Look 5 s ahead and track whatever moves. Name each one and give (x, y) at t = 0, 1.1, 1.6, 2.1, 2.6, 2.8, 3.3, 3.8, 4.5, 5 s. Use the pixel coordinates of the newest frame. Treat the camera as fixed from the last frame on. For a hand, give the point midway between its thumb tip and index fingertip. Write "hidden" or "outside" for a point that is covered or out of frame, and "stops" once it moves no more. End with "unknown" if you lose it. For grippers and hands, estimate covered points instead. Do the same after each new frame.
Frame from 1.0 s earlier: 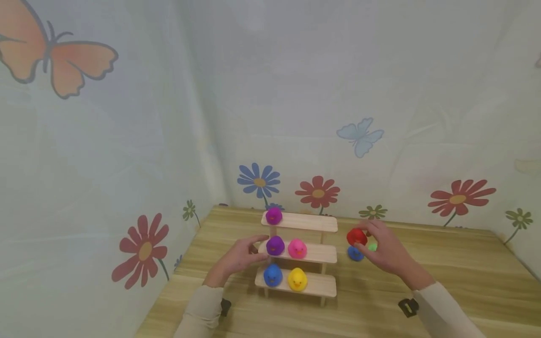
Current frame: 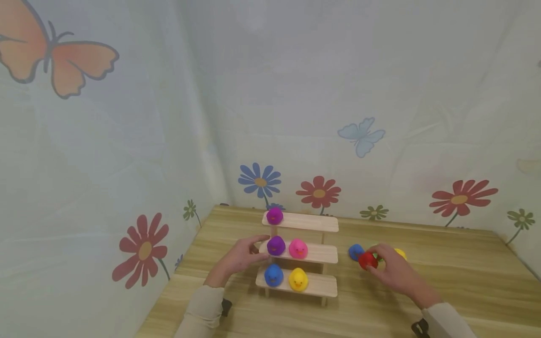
red rubber duck: (368, 261) (363, 271) stops
right hand: (358, 258) (355, 269) (354, 269) (353, 268) (354, 268) (355, 267) (352, 264) (342, 260) (324, 250) (310, 252)

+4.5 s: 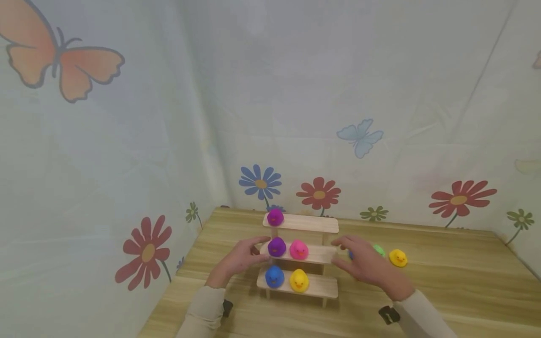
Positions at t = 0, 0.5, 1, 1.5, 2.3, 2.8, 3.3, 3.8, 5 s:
pink rubber duck: (298, 250) (298, 250) (298, 250) (298, 250) (299, 250) (301, 250) (308, 252) (316, 251) (347, 252)
right hand: (325, 251) (311, 252) (301, 250) (292, 250) (288, 251) (290, 251) (297, 252) (305, 252) (336, 253)

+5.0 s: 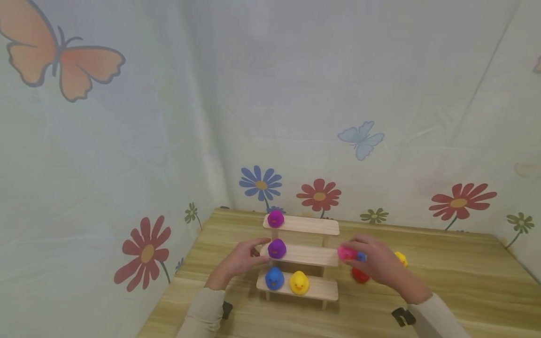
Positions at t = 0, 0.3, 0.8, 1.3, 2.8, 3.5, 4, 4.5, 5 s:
pink rubber duck: (347, 253) (357, 255) (371, 260) (383, 266) (384, 274) stops
right hand: (336, 254) (345, 257) (357, 260) (369, 264) (371, 273) (372, 273) (372, 274) (372, 271) (361, 271)

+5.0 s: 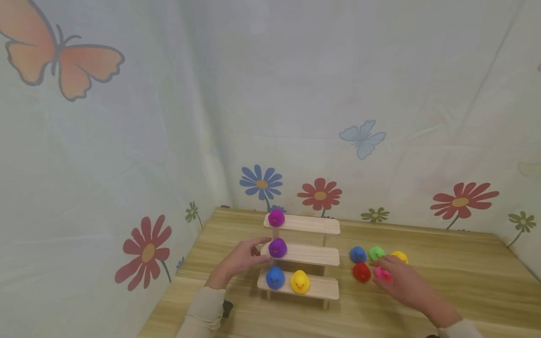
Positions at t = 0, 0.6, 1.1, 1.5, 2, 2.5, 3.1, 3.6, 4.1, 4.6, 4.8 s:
yellow rubber duck: (300, 282) (300, 282) (300, 282) (300, 282) (300, 281) (300, 281) (301, 283) (307, 279) (322, 271) (342, 265) (352, 264)
right hand: (362, 271) (339, 276) (314, 277) (303, 278) (294, 282) (290, 281) (290, 282) (297, 280) (312, 273) (332, 265) (342, 264)

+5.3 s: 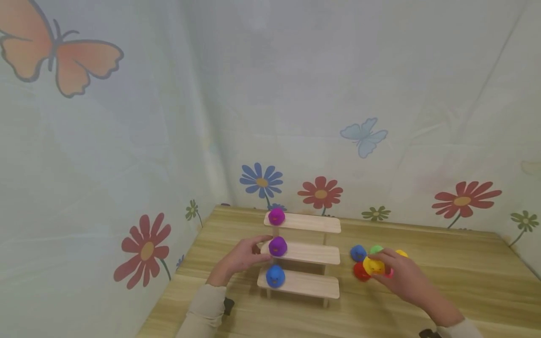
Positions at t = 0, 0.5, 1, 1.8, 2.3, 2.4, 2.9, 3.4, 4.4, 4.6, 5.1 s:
yellow rubber duck: (374, 266) (388, 267) (402, 269) (413, 274) (414, 276) (414, 276) (413, 277) (411, 277) stops
right hand: (362, 266) (376, 267) (389, 268) (399, 271) stops

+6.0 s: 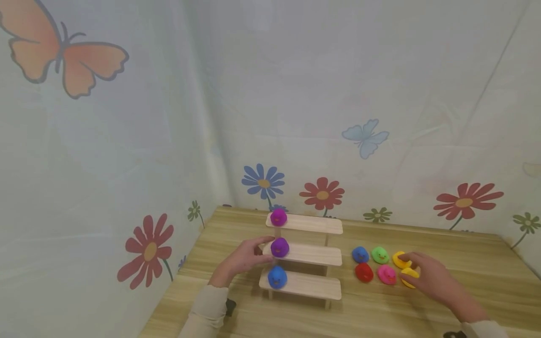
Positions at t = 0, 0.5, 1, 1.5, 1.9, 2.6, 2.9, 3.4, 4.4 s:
right hand: (389, 267) (374, 259) (356, 253) (338, 245) (326, 241) (310, 236) (303, 235) (295, 230) (282, 222)

